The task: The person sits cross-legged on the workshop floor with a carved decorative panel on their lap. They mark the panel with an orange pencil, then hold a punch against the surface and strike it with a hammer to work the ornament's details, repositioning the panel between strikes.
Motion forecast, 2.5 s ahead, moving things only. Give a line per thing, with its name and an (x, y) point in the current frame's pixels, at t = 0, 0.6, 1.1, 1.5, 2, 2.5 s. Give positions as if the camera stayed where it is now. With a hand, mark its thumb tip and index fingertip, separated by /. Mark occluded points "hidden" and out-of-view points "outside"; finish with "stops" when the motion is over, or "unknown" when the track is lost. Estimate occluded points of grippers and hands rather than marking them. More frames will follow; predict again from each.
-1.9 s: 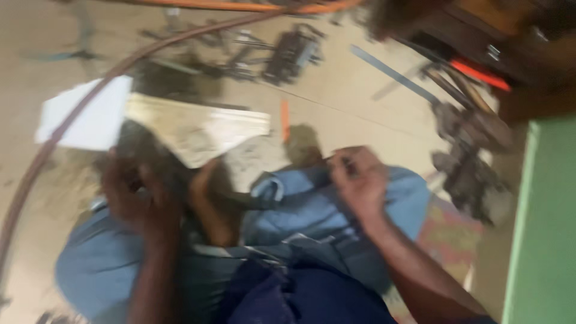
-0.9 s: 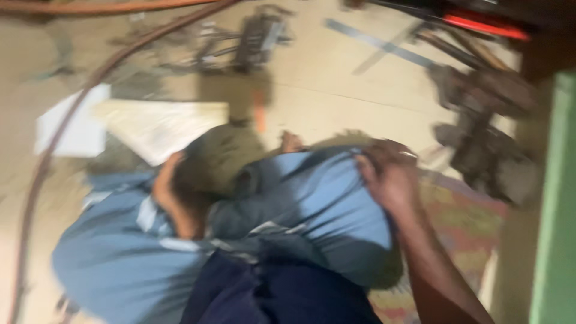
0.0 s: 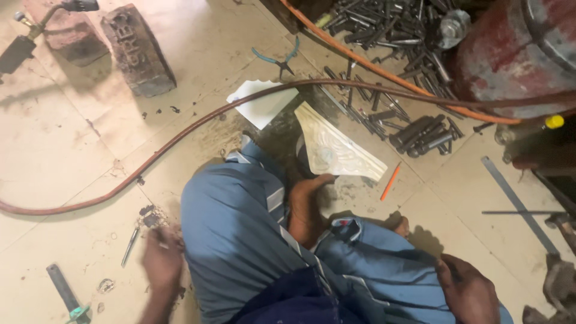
hammer with dark handle: hidden hidden outside outside (377, 212) (438, 277)
dark steel punch: hidden hidden (219, 147) (243, 143) (276, 138) (313, 131)
left hand: (169, 222)/(164, 224) (222, 164)/(219, 151) (225, 163)/(223, 154) (220, 164)/(220, 152) (185, 152)/(186, 156) (319, 149)/(316, 142)
right hand: (440, 264)/(448, 256) (333, 59)/(346, 36) outside outside (359, 237)/(352, 234) (434, 308)/(434, 284)

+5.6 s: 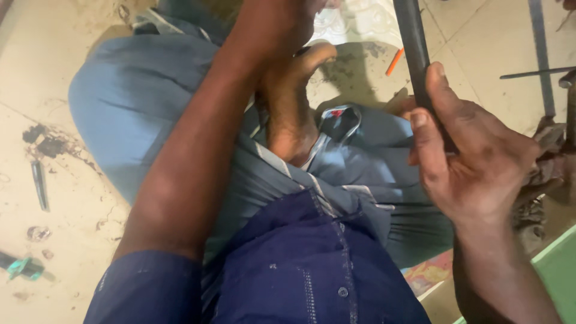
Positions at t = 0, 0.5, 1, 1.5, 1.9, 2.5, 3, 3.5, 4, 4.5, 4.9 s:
hammer with dark handle: (416, 54) (412, 50) (411, 51) (410, 54) (425, 63) (417, 60) (423, 64) (428, 72) (439, 111) (447, 100) (458, 68)
right hand: (429, 108)/(447, 70) (424, 109)/(440, 72) (423, 112)/(436, 77) (426, 114)/(439, 81) (417, 118)/(435, 85) (420, 122)/(437, 90) (422, 126)/(441, 94) (424, 130)/(443, 99) (427, 155)/(446, 128) (433, 149)/(456, 122) (449, 119)/(481, 83)

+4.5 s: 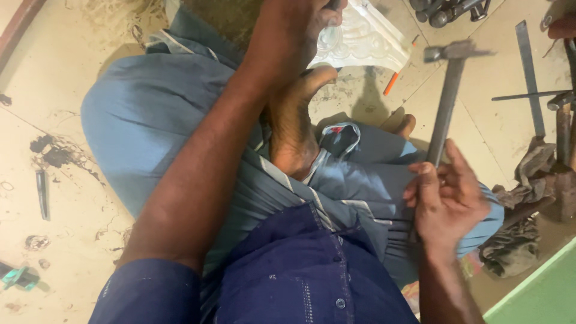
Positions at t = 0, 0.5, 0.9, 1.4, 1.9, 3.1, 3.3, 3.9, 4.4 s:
hammer with dark handle: (442, 121) (451, 95) (425, 70) (440, 82) (465, 99) (485, 94) (469, 108) (454, 101) (423, 89)
left hand: (333, 16)/(332, 9) (330, 18)/(329, 4) (331, 21)/(332, 11) (331, 29)/(328, 20) (320, 27)/(329, 14) (313, 25)/(311, 13) (321, 28)/(324, 14) (337, 37)/(333, 20) (330, 71)/(329, 17)
right hand: (429, 167)/(451, 142) (443, 141)/(472, 109) (423, 118)/(443, 86) (433, 130)/(456, 102) (451, 145)/(478, 117) (455, 145)/(483, 115) (454, 159)/(473, 135) (443, 156)/(466, 130) (426, 144)/(444, 116)

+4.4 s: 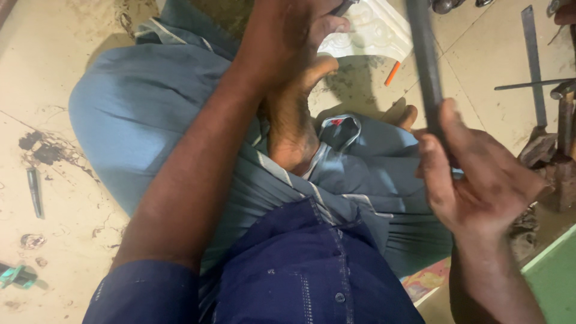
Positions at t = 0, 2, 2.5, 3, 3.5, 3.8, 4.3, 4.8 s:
hammer with dark handle: (429, 76) (416, 125) (422, 117) (471, 101) (449, 137) (452, 139) (476, 95) (470, 60)
dark steel punch: (342, 8) outside hidden hidden hidden hidden hidden hidden
shiny tapered steel punch: (34, 193) (34, 193) (34, 193) (31, 170) (185, 63) outside outside outside
left hand: (330, 59)/(329, 0) outside outside (52, 166)/(36, 163) outside outside outside (326, 5)/outside
right hand: (432, 135)/(451, 106) (410, 172)/(420, 152) (404, 144)/(413, 126) (445, 155)/(471, 128) (432, 170)/(449, 150) (434, 173)/(452, 154) (453, 151)/(479, 125) (459, 118)/(491, 84)

